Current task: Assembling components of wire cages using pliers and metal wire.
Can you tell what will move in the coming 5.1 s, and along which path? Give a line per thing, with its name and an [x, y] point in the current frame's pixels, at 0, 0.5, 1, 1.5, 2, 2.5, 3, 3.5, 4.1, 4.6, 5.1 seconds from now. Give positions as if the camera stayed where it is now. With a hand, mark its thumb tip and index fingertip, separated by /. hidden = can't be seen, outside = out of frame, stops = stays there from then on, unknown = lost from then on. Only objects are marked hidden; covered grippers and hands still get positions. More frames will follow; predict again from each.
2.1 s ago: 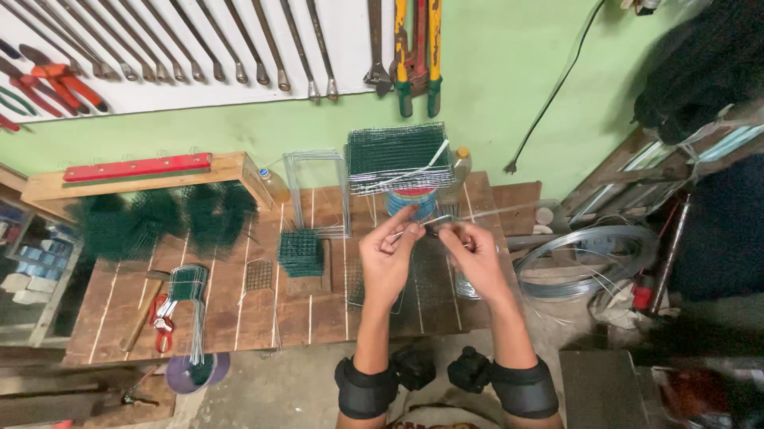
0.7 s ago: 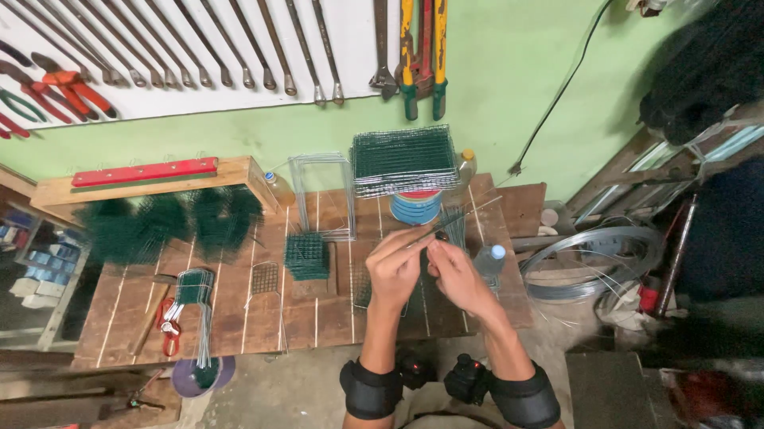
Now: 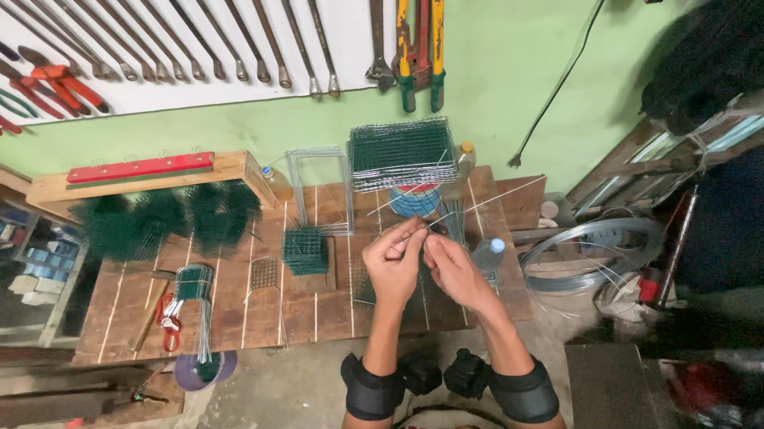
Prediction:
small red-handled pliers: [432, 238] [438, 239] [461, 241] [464, 243] [443, 242] [445, 242] [463, 242] [465, 242] [457, 247] [466, 247] [468, 251]
left hand: [422, 232]/[417, 219] [419, 245]/[428, 235] [425, 244]/[423, 220] [436, 249]/[435, 226] [429, 241]/[427, 230] [421, 239]/[414, 216] [426, 244]/[427, 221] [435, 247]/[436, 223] [428, 242]/[425, 224] [431, 248]/[419, 217] [423, 254]/[414, 223]
right hand: [434, 238]/[434, 263] [434, 240]/[438, 265] [440, 252]/[443, 234] [444, 251]/[444, 233] [437, 242]/[433, 241] [430, 247]/[433, 226] [435, 256]/[447, 234] [442, 253]/[450, 233] [437, 253]/[442, 240] [458, 231]/[455, 244] [462, 234]/[456, 239]

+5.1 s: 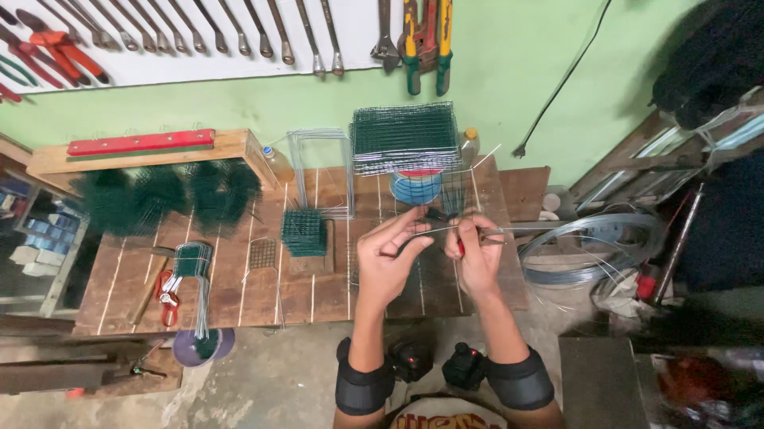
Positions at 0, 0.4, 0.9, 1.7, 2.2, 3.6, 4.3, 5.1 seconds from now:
green mesh panel on bent wire frame: [432, 200] [433, 201] [429, 200] [428, 202] [428, 203] [419, 215] [421, 210] [415, 207]
left hand: [426, 240]/[418, 208] [425, 231]/[417, 206] [412, 231]/[405, 209] [424, 238]/[414, 208] [422, 232]/[413, 207] [429, 241]/[419, 228] [431, 236]/[424, 217] [433, 238]/[429, 214]
right hand: [465, 222]/[459, 227] [462, 224]/[457, 233] [453, 225]/[445, 230] [455, 223]/[447, 232] [451, 227]/[441, 230] [445, 238]/[444, 236] [444, 231]/[451, 235] [452, 228]/[447, 231]

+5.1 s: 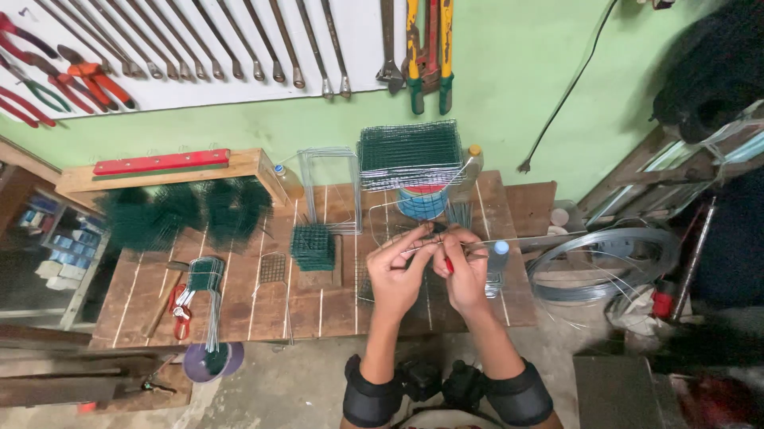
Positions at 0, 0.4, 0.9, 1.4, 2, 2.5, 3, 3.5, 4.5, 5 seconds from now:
green mesh panel on bent wire frame: [413, 218] [414, 219] [413, 220] [412, 255] [378, 213] [371, 200] [382, 204] [355, 212] [349, 214] [343, 212]
small red-handled pliers: [457, 257] [455, 257] [453, 255] [458, 245] [416, 235] [413, 224] [419, 232] [394, 242] [384, 243] [383, 241]
left hand: [430, 247]/[426, 224] [429, 248]/[426, 222] [428, 246]/[425, 228] [394, 241]/[380, 213] [367, 237]/[358, 215] [342, 234]/[348, 204] [357, 237]/[357, 210] [336, 230]/[323, 209] [327, 237]/[325, 213] [321, 238]/[316, 211]
right hand: [450, 238]/[445, 241] [449, 238]/[442, 240] [446, 236]/[441, 245] [441, 242]/[437, 250] [396, 232]/[395, 241] [396, 218]/[393, 229] [400, 222]/[400, 232] [375, 232]/[373, 241] [363, 232]/[366, 241] [364, 231]/[365, 241]

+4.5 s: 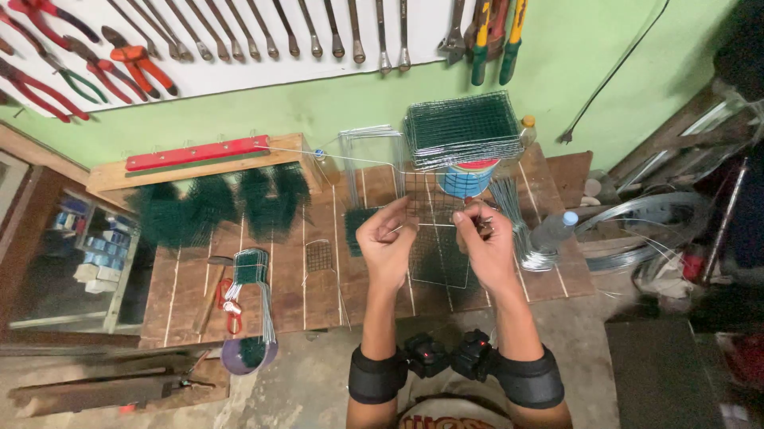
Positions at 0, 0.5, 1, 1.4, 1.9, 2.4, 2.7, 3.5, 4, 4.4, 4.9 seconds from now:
small red-handled pliers: [481, 226] [479, 225] [484, 225] [488, 234] [487, 242] [484, 237] [485, 234] [479, 238] [471, 244] stops
left hand: [411, 224]/[406, 199] [415, 227]/[407, 198] [426, 232]/[423, 210] [427, 236]/[426, 217] [428, 234]/[422, 229] [426, 230]/[419, 224] [422, 231]/[410, 216] [437, 246]/[431, 216] [438, 252]/[426, 223] [434, 239]/[429, 222] [432, 237]/[427, 236]
right hand: [457, 217]/[460, 226] [458, 216]/[458, 226] [466, 213]/[462, 225] [469, 217]/[468, 228] [467, 222]/[464, 232] [465, 222]/[463, 234] [467, 218]/[462, 229] [460, 219]/[455, 230] [451, 228]/[447, 242] [458, 228]/[449, 240] [457, 227]/[455, 244]

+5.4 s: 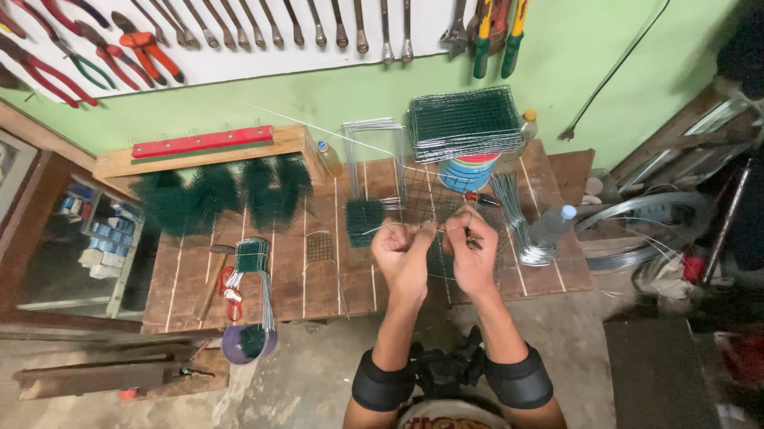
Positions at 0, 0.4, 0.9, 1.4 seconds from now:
green mesh panel on bent wire frame: [432, 199] [433, 198] [447, 195] [429, 199]
left hand: [429, 227]/[405, 246] [431, 226]/[406, 248] [444, 245]/[437, 239] [423, 225]/[417, 203]
right hand: [452, 222]/[453, 239] [452, 220]/[451, 236] [465, 217]/[462, 234] [437, 237]/[435, 223]

